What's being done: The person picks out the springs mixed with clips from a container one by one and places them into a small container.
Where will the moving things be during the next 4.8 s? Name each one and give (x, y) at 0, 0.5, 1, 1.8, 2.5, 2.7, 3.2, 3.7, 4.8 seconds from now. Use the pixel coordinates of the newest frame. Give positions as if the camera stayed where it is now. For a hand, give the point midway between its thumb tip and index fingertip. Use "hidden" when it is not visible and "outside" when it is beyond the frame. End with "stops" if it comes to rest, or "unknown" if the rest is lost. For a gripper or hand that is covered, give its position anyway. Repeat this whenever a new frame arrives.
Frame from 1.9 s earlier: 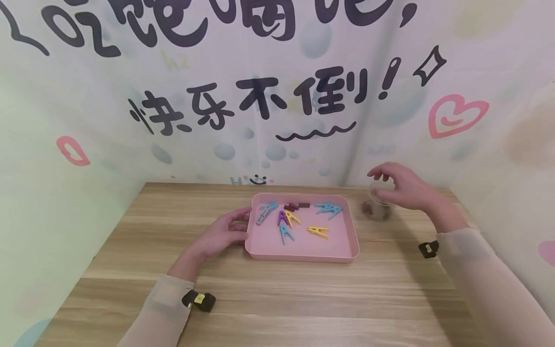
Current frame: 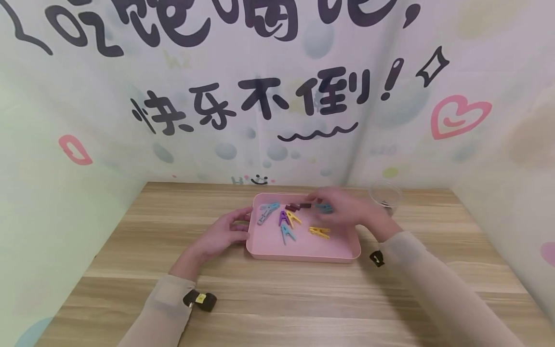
dark brown spring: (306, 205) (306, 205) (307, 206) (310, 211) (309, 214) (309, 215) (313, 213) (321, 211) (346, 204)
right hand: (310, 209) (301, 213) (301, 212) (307, 215) (305, 218) (306, 219) (309, 219) (319, 214) (344, 208)

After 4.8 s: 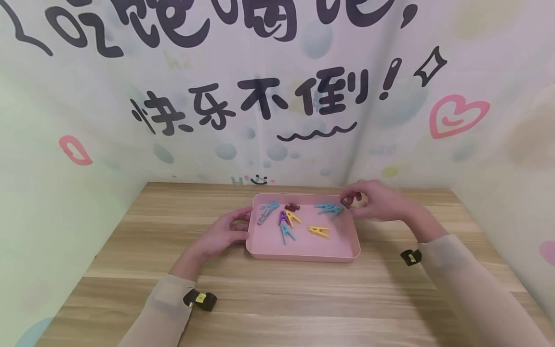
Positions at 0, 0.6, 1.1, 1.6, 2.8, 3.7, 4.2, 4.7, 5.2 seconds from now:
dark brown spring: (345, 203) (359, 197) (376, 191) (383, 189) hidden hidden hidden hidden hidden
right hand: (344, 207) (359, 199) (375, 194) (384, 191) (371, 184) (331, 189) (308, 196) (289, 206) (286, 210)

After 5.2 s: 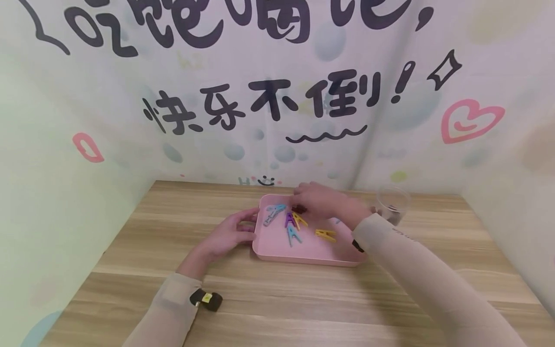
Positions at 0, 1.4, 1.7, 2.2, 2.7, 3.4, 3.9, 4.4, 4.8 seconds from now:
dark red spring: (297, 209) (301, 209) (304, 209) (311, 208) (321, 205) (341, 199) (359, 197) (378, 193) (391, 192)
right hand: (293, 212) (296, 213) (299, 211) (309, 210) (320, 207) (339, 202) (358, 199) (378, 195) (390, 195)

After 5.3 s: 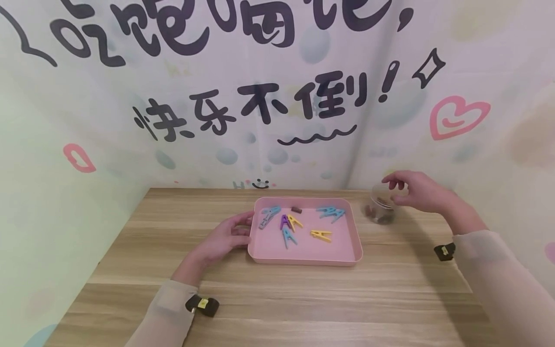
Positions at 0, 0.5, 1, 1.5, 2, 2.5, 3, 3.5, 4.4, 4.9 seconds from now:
short brown spring: (297, 209) (297, 209) (297, 209) (297, 209) (297, 209) (297, 209) (297, 209) (296, 209) (302, 205) (310, 206)
right hand: (386, 192) (377, 187) (352, 186) (326, 194) (308, 200) (295, 208) (291, 212) (291, 212) (299, 207) (308, 207)

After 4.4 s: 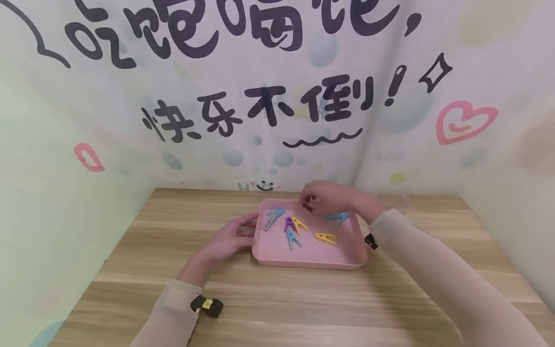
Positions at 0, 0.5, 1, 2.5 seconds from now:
short brown spring: (307, 207) (314, 208) (325, 209) (382, 199)
right hand: (304, 209) (312, 210) (324, 210) (382, 202)

